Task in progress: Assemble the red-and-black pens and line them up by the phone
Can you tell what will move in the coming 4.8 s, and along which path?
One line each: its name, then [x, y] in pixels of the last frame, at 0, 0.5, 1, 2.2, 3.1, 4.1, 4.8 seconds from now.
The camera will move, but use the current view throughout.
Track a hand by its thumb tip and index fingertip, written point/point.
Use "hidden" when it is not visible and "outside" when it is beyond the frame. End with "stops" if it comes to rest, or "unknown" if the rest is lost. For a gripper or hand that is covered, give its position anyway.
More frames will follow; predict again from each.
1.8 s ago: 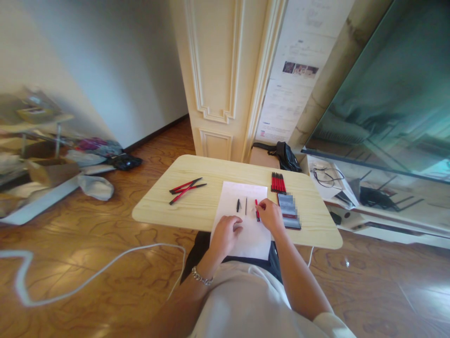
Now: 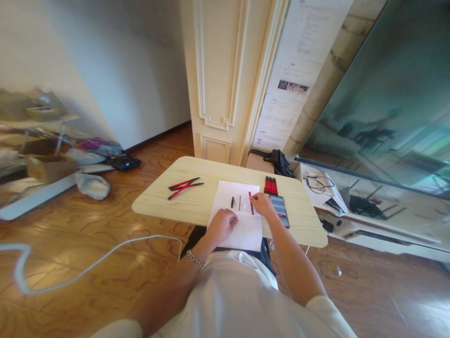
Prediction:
red pen barrel with black end: [251, 203] [234, 211] [229, 211] [232, 216] stops
left hand: [239, 220]/[239, 221] [238, 213]/[240, 207] [233, 215]/[236, 212] [235, 218]/[240, 215] [234, 216]/[236, 211] [235, 216]/[238, 214] [235, 217]/[238, 214]
right hand: [252, 197]/[253, 204] [241, 208]/[238, 207] [246, 205]/[243, 205] [241, 208]/[236, 208] [240, 201]/[243, 201] [242, 196]/[241, 195] [238, 205]/[236, 207]

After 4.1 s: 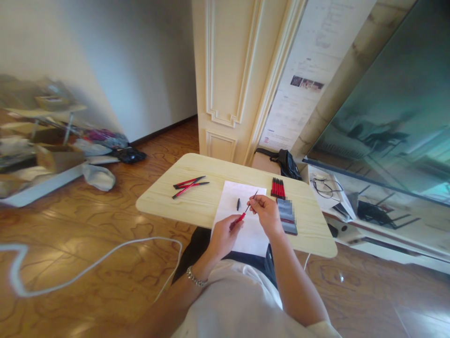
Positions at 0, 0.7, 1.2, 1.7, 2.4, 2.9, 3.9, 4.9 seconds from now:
thin pen refill: [251, 202] [248, 206] [249, 207] [248, 205] [244, 206] [242, 206] [246, 206] [243, 209]
right hand: [252, 201]/[250, 200] [246, 210]/[244, 212] [246, 211]/[245, 214] [246, 210]/[245, 213] [245, 203]/[244, 204] [245, 203]/[246, 202] [252, 195]/[249, 195] [245, 203]/[242, 205]

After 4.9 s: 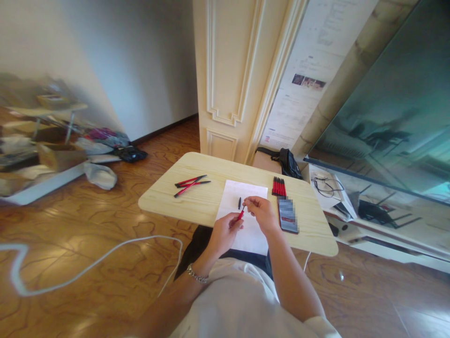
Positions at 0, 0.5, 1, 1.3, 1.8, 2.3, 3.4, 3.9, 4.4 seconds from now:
red pen barrel with black end: [239, 217] [236, 215] [236, 215] [239, 217] [241, 218] [240, 218] [242, 225] stops
black pen grip tip: [240, 203] [240, 203] [242, 197] [255, 195] [255, 195] [248, 207] [251, 208] [252, 209] [251, 214]
left hand: [243, 221]/[245, 218] [241, 219]/[242, 217] [240, 219]/[241, 215] [244, 221]/[245, 218] [245, 222]/[247, 218] [245, 221]/[247, 218] [249, 226]/[245, 226] stops
right hand: [247, 201]/[244, 203] [244, 202]/[243, 203] [241, 198]/[243, 201] [260, 190]/[259, 188] [258, 188]/[258, 187] [250, 200]/[250, 199] [249, 208]/[251, 208] [246, 207]/[249, 215] [250, 206]/[250, 211]

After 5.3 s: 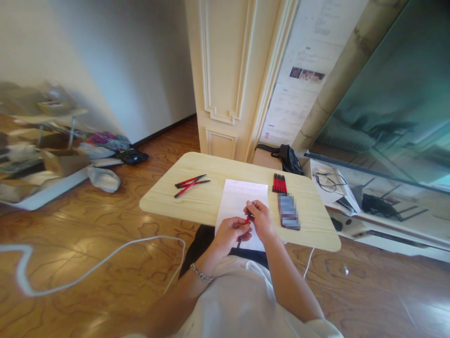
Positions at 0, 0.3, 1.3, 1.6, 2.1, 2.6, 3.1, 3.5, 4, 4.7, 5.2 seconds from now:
red pen barrel with black end: [245, 223] [245, 223] [244, 223] [245, 222] [243, 222] [241, 210] [261, 204] [271, 205] [273, 204] [280, 199] [276, 199]
black pen grip tip: [250, 215] [249, 212] [247, 213] [249, 212] [248, 212] [223, 200] [247, 211] [257, 217] [259, 216] [264, 203] [259, 198]
left hand: [251, 225]/[250, 226] [250, 225]/[248, 224] [250, 224]/[248, 223] [250, 225]/[249, 224] [250, 224]/[249, 223] [241, 208]/[239, 209] [250, 220]/[248, 211] [243, 220]/[241, 213] [244, 220]/[242, 214] [248, 211]/[252, 206] [249, 214]/[253, 208]
right hand: [251, 203]/[249, 208] [252, 202]/[247, 205] [250, 204]/[249, 208] [253, 202]/[248, 204] [252, 203]/[248, 202] [246, 221]/[249, 215] [276, 193]/[272, 194] [280, 192]/[274, 199] [284, 190]/[277, 198] [290, 188]/[278, 193] [264, 195]/[265, 197]

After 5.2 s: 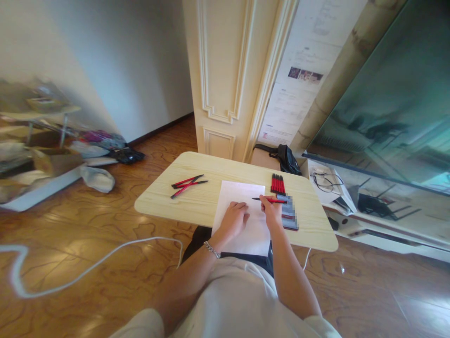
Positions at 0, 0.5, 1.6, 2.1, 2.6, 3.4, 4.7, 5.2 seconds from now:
red pen barrel with black end: [274, 200] [267, 202] [270, 199] [280, 198] [280, 196] [256, 202] [291, 188] [288, 187]
black pen grip tip: [257, 199] [254, 201] [255, 199] [265, 211] [265, 209] [240, 193] [288, 179] [286, 179]
left hand: [248, 215]/[252, 209] [248, 214]/[252, 208] [248, 214]/[251, 208] [248, 216]/[250, 214] [248, 217]/[249, 217] [250, 199]/[253, 200] [245, 214]/[248, 211] [245, 215]/[248, 212]
right hand: [263, 196]/[264, 198] [257, 200]/[257, 201] [262, 197]/[259, 202] [292, 192]/[277, 198] [291, 189]/[278, 191] [264, 205]/[265, 207] [290, 189]/[292, 189] unknown

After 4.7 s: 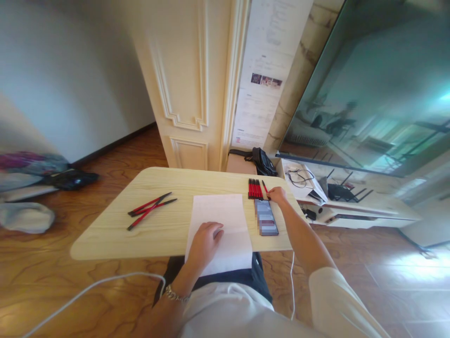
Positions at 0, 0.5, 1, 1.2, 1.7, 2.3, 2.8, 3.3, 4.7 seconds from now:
red-and-black pen: [143, 215] [143, 215] [143, 215] [143, 215] [139, 217] [152, 212] [216, 223] [217, 224] [222, 224]
left hand: [221, 231]/[225, 228] [221, 232]/[225, 229] [221, 232]/[225, 228] [214, 228]/[217, 225] [146, 219]/[146, 217] [153, 216]/[153, 215] [215, 229]/[215, 231] [221, 232]/[215, 233] [205, 243]/[205, 246]

